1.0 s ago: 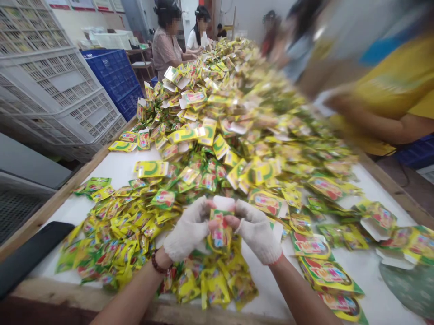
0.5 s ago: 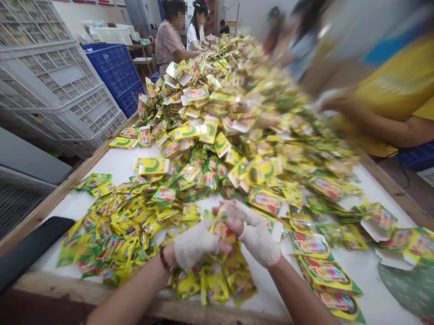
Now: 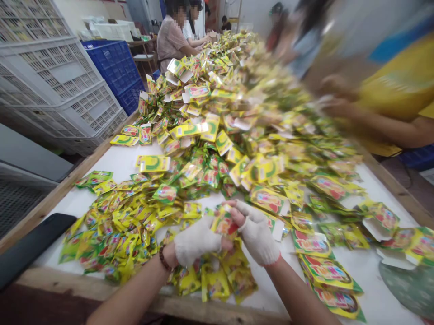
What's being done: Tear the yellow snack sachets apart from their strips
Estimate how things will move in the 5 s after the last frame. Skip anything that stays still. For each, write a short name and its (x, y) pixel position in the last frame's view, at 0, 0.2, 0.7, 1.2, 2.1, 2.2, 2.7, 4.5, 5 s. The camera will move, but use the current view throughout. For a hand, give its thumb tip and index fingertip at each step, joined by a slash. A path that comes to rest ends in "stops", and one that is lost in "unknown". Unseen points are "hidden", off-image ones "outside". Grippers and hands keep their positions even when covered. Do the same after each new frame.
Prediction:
small yellow-green snack carton: (224, 225) (224, 225) (229, 225) (277, 255) (277, 255) (277, 255) hidden hidden hidden
bunch of yellow-green snack sachets: hidden hidden hidden (223, 210) (233, 202) (225, 211) (223, 213) hidden hidden
left hand: (234, 246)/(231, 236) (234, 249)/(232, 237) (232, 221)/(229, 230) (207, 220)/(211, 209) (222, 229)/(219, 234) (213, 207)/(206, 211) (217, 207)/(211, 208) unknown
right hand: (229, 208)/(221, 205) (229, 210)/(221, 208) (239, 208)/(229, 202) (230, 207)/(227, 202) (235, 199)/(232, 197) (237, 205)/(237, 205) (230, 205)/(236, 208) unknown

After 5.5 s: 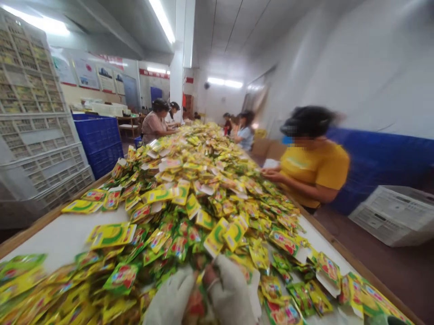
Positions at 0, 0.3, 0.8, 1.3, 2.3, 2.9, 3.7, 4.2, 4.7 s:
small yellow-green snack carton: hidden (188, 291) (188, 285) (191, 295) (191, 310) (194, 307) (228, 306) (225, 308) (221, 309)
bunch of yellow-green snack sachets: hidden (202, 276) (194, 271) hidden hidden hidden hidden hidden hidden
bunch of yellow-green snack sachets: hidden hidden hidden hidden hidden hidden hidden (179, 282) (192, 282)
right hand: (207, 270)/(205, 268) (204, 274)/(200, 265) (200, 281)/(196, 273) (202, 278)/(202, 270) (195, 293)/(193, 268) (197, 279)/(190, 279) (238, 292)/(235, 299) (207, 311)/(201, 315) (204, 280)/(208, 276)

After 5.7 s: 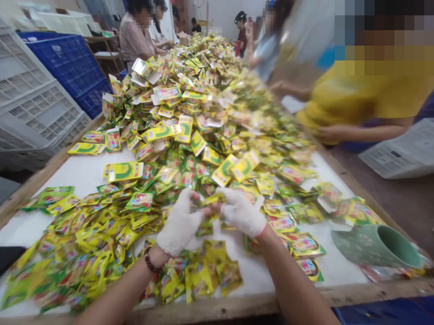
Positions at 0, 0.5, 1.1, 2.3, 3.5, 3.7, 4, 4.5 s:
small yellow-green snack carton: (247, 194) (224, 208) (203, 217) (203, 220) (202, 211) (204, 215) (204, 216) (207, 221)
bunch of yellow-green snack sachets: (212, 200) (248, 182) (219, 199) (216, 202) (208, 202) (206, 203) hidden hidden
left hand: (207, 206)/(200, 201) (222, 216)/(224, 200) (204, 221)/(201, 200) (210, 228)/(211, 210) (199, 219)/(199, 195) (201, 219)/(202, 196) (202, 219)/(203, 195) (206, 221)/(208, 195)
right hand: (217, 200)/(214, 198) (247, 173)/(245, 169) (219, 191)/(219, 191) (218, 205)/(211, 191) (213, 203)/(211, 205) (213, 207)/(204, 207) (213, 213)/(201, 212) (206, 223)/(196, 224)

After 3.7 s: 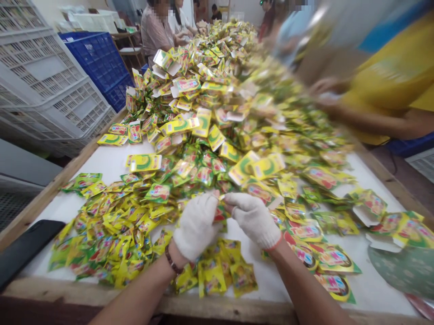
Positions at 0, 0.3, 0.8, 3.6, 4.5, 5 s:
small yellow-green snack carton: (219, 211) (219, 212) (222, 219) (214, 236) (298, 259) (298, 259)
bunch of yellow-green snack sachets: hidden hidden hidden hidden (216, 220) (224, 206)
left hand: (216, 216)/(218, 192) (217, 215)/(219, 191) (221, 218)/(224, 192) (227, 218)/(230, 222) (196, 202)/(198, 198) (205, 203)/(205, 195)
right hand: (230, 205)/(220, 204) (229, 211)/(217, 209) (222, 220)/(211, 220) (219, 208)/(210, 202) (222, 224)/(217, 217) (226, 207)/(234, 210)

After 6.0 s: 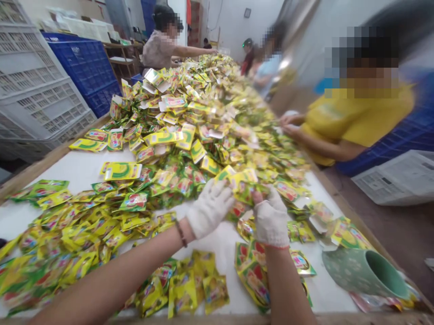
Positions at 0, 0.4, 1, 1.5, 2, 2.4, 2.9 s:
small yellow-green snack carton: (236, 209) (205, 212) (202, 220) (197, 216) (201, 224) (200, 225) (202, 228)
bunch of yellow-green snack sachets: (252, 192) (236, 201) (214, 211) (206, 209) hidden hidden hidden
left hand: (229, 205)/(236, 204) (207, 220)/(205, 202) (202, 228)/(200, 208) (195, 225)/(195, 206) (205, 222)/(207, 211) (203, 216)/(200, 203) (212, 241)/(214, 234)
right hand: (252, 190)/(252, 183) (236, 196)/(238, 188) (215, 213)/(212, 209) (213, 212)/(209, 207) (209, 220)/(213, 226) (208, 213)/(209, 210) unknown

